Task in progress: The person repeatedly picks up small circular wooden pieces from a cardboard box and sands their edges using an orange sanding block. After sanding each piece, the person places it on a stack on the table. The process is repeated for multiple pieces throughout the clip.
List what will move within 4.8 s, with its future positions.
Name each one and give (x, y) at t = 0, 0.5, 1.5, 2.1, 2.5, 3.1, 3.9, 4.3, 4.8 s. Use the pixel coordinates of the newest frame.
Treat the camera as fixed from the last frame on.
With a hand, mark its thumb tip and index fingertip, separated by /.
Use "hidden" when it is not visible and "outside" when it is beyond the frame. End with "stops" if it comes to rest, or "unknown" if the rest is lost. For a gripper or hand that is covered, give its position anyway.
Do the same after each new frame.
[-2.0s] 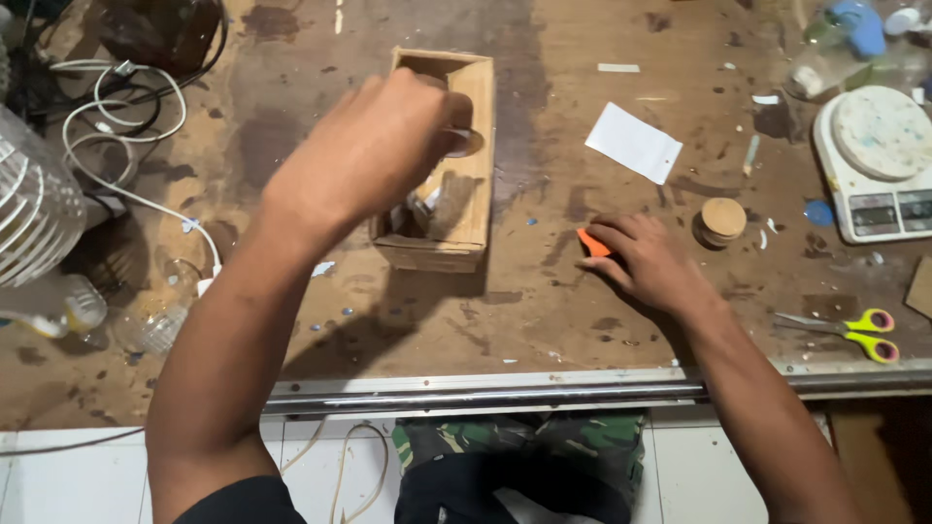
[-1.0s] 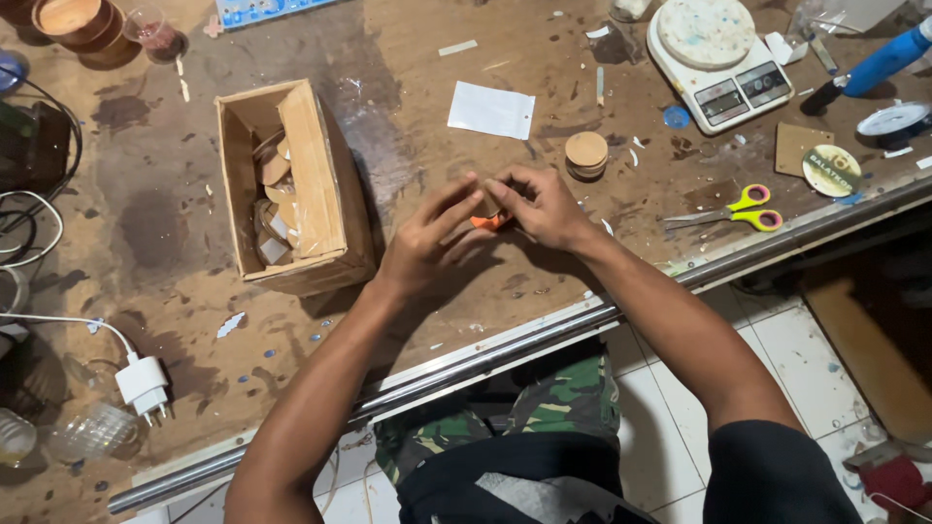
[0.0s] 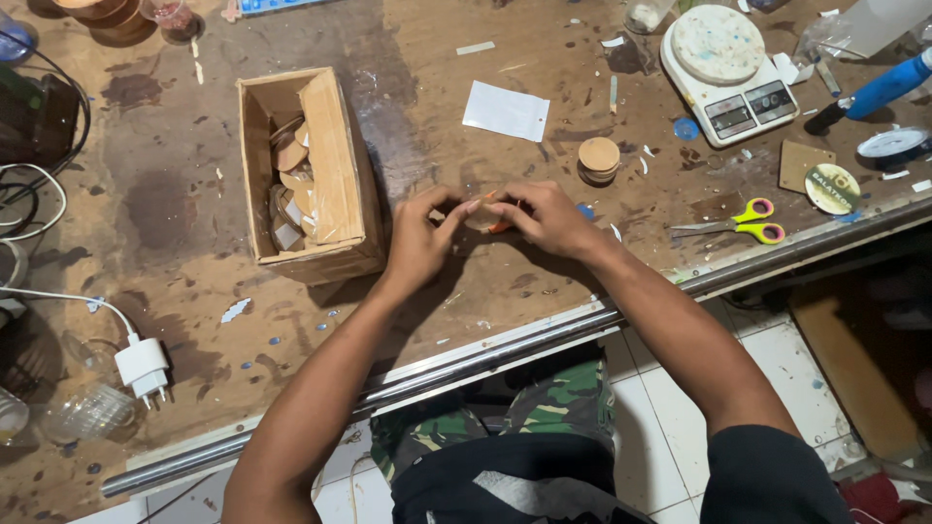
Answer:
orange sanding block: (498, 226) (503, 217) (513, 169) (472, 209) (476, 206) (475, 200) (480, 195) (482, 196) (475, 202)
small round wooden disc: (482, 213) (475, 199) (471, 195) (463, 190) stops
left hand: (479, 203)/(473, 202) (464, 198)/(467, 198) (459, 198)/(464, 200) (455, 196)/(457, 196) (449, 196)/(453, 196) (454, 196)/(458, 198) stops
right hand: (488, 205)/(489, 209) (492, 250)/(496, 205) (523, 182)/(516, 165) (475, 228)/(459, 204) (479, 229)/(458, 205) (478, 223)/(459, 207) (485, 215)/(465, 193) (483, 216)/(466, 195) (484, 220)/(464, 201)

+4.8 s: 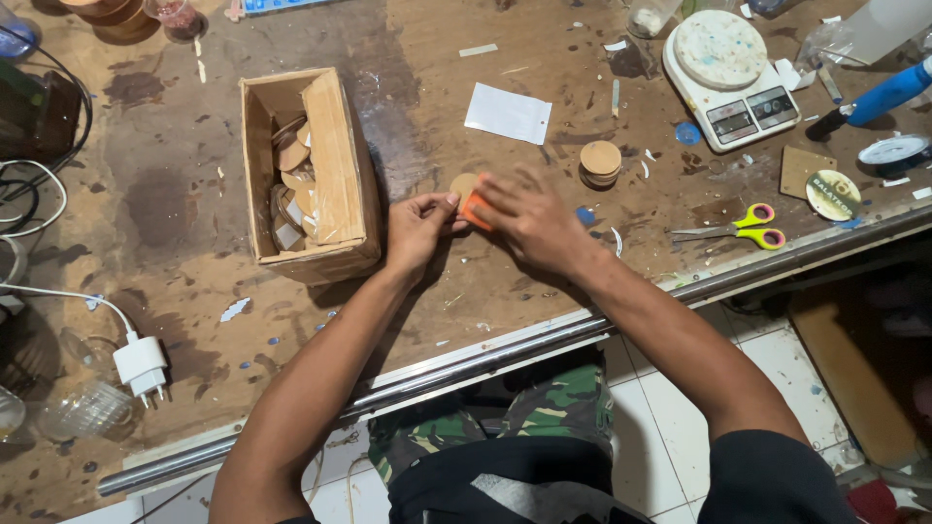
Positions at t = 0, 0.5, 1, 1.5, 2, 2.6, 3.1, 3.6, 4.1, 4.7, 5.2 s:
orange sanding block: (478, 204) (469, 220) (469, 222) (477, 206) (485, 197) (471, 218) (481, 199) (480, 206) (471, 226) (482, 207) (471, 226)
small round wooden disc: (466, 191) (467, 192) (469, 192) (467, 193) (468, 193) (468, 195) (467, 196) (468, 201) (467, 204) (469, 210) (469, 213)
right hand: (487, 222)/(467, 203) (480, 232)/(460, 217) (477, 238)/(458, 224) (484, 229)/(464, 215) (490, 218)/(472, 197) (477, 233)/(460, 224) (483, 231)/(468, 212) (486, 227)/(471, 209) (480, 243)/(460, 230) (488, 224)/(474, 209) (479, 248)/(458, 235)

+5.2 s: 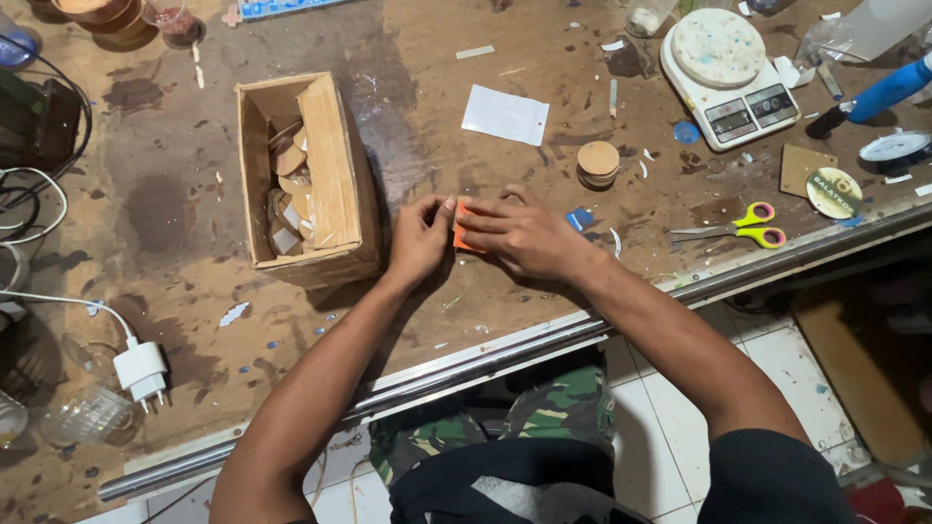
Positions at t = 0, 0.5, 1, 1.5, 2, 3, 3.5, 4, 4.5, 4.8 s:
orange sanding block: (469, 227) (475, 206) (471, 218) (469, 223) (481, 201) (474, 212) (485, 197) (473, 222) stops
right hand: (476, 249)/(456, 237) (482, 231)/(464, 217) (482, 238)/(466, 225) (481, 244)/(456, 233) (488, 224)/(469, 205) (477, 238)/(462, 226) (489, 221)/(474, 198) (482, 235)/(467, 221) stops

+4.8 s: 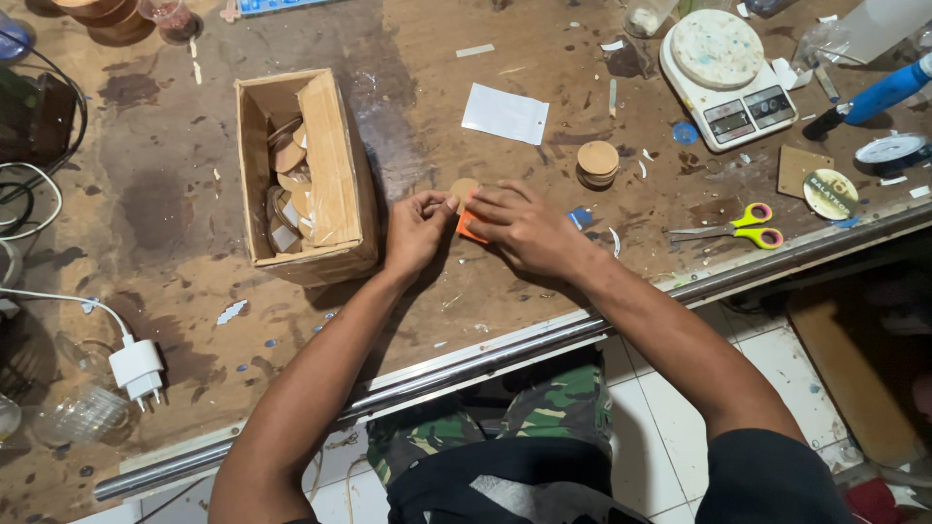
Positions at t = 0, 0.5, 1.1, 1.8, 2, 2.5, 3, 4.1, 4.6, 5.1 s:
orange sanding block: (472, 224) (473, 211) (472, 217) (474, 215) (476, 205) (474, 213) (474, 213) (483, 202) (483, 203) (474, 211)
right hand: (482, 235)/(463, 221) (481, 235)/(463, 220) (486, 230)/(464, 209) (487, 229)/(468, 211) (485, 231)/(462, 213) (484, 230)/(468, 212) (484, 235)/(461, 222) (491, 227)/(470, 211) (494, 218)/(475, 201) (485, 234)/(465, 216)

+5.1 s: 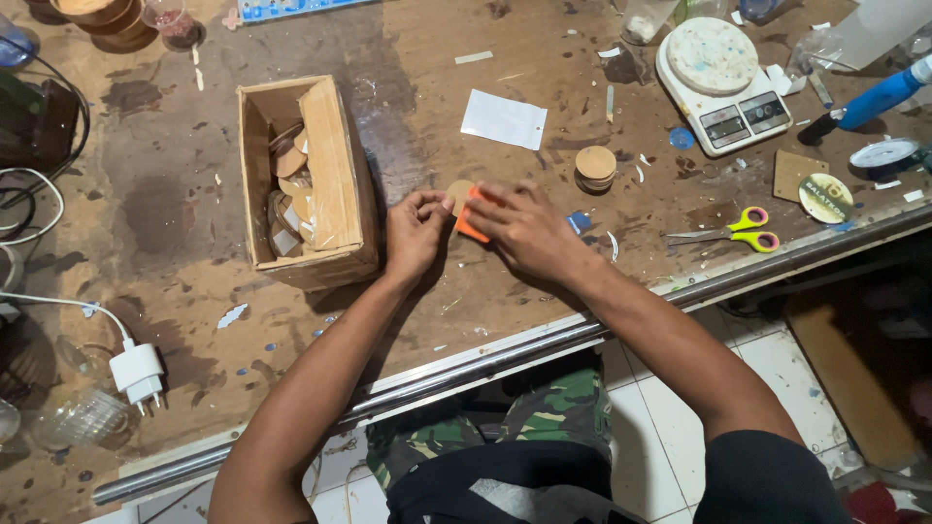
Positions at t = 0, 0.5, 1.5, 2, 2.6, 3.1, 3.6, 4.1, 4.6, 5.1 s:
orange sanding block: (473, 215) (487, 198) (477, 208) (473, 216) (487, 199) (501, 188) (505, 219) (516, 207) stops
small round wooden disc: (462, 198) (466, 204) (466, 214) (462, 206) (460, 204) (463, 200) (472, 206) (527, 168) (594, 154) (597, 159)
left hand: (450, 200)/(448, 195) (456, 202)/(453, 197) (455, 200)/(463, 196) (450, 199)/(453, 193) (447, 197)/(450, 192) (447, 196)/(447, 190) (459, 201)/(458, 193) (464, 201)/(465, 193) (466, 208)/(466, 200) (471, 221)/(471, 207)
right hand: (484, 238)/(464, 220) (492, 223)/(473, 200) (480, 238)/(465, 219) (483, 235)/(466, 215) (492, 222)/(473, 202) (510, 203)/(497, 181) (482, 222)/(482, 186) (513, 193)/(523, 160) (581, 164)/(600, 147) (511, 213)/(514, 183)

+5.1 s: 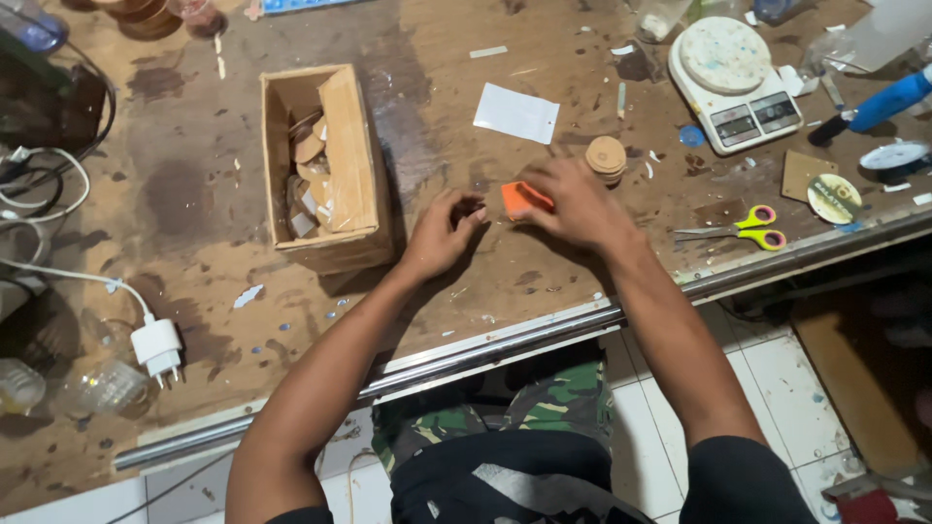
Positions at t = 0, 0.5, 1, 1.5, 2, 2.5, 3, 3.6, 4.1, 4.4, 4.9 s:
orange sanding block: (524, 198) (506, 194) (513, 179) (511, 181) (515, 179) (540, 221) (542, 200) (538, 189) (525, 184) (530, 167) (497, 189)
small round wooden disc: hidden hidden hidden hidden hidden (498, 229) (508, 202) (497, 193) (479, 187) (489, 194) (480, 194)
left hand: (482, 210)/(482, 197) (498, 275)/(505, 239) (314, 198)/(316, 181) (296, 200)/(309, 189) (279, 177)/(279, 170) (503, 261)/(491, 228) (517, 208)/(516, 211) (498, 200)/(497, 208) (474, 192)/(476, 196) (482, 199)/(480, 202) (476, 197)/(479, 203)
right hand: (521, 204)/(525, 175) (508, 208)/(509, 197) (511, 183)/(520, 181) (517, 178)/(522, 178) (520, 178)/(525, 180) (510, 234)/(526, 193) (511, 204)/(541, 210) (510, 189)/(515, 200) (519, 182)/(520, 165) (530, 172)/(531, 163) (498, 211)/(489, 202)

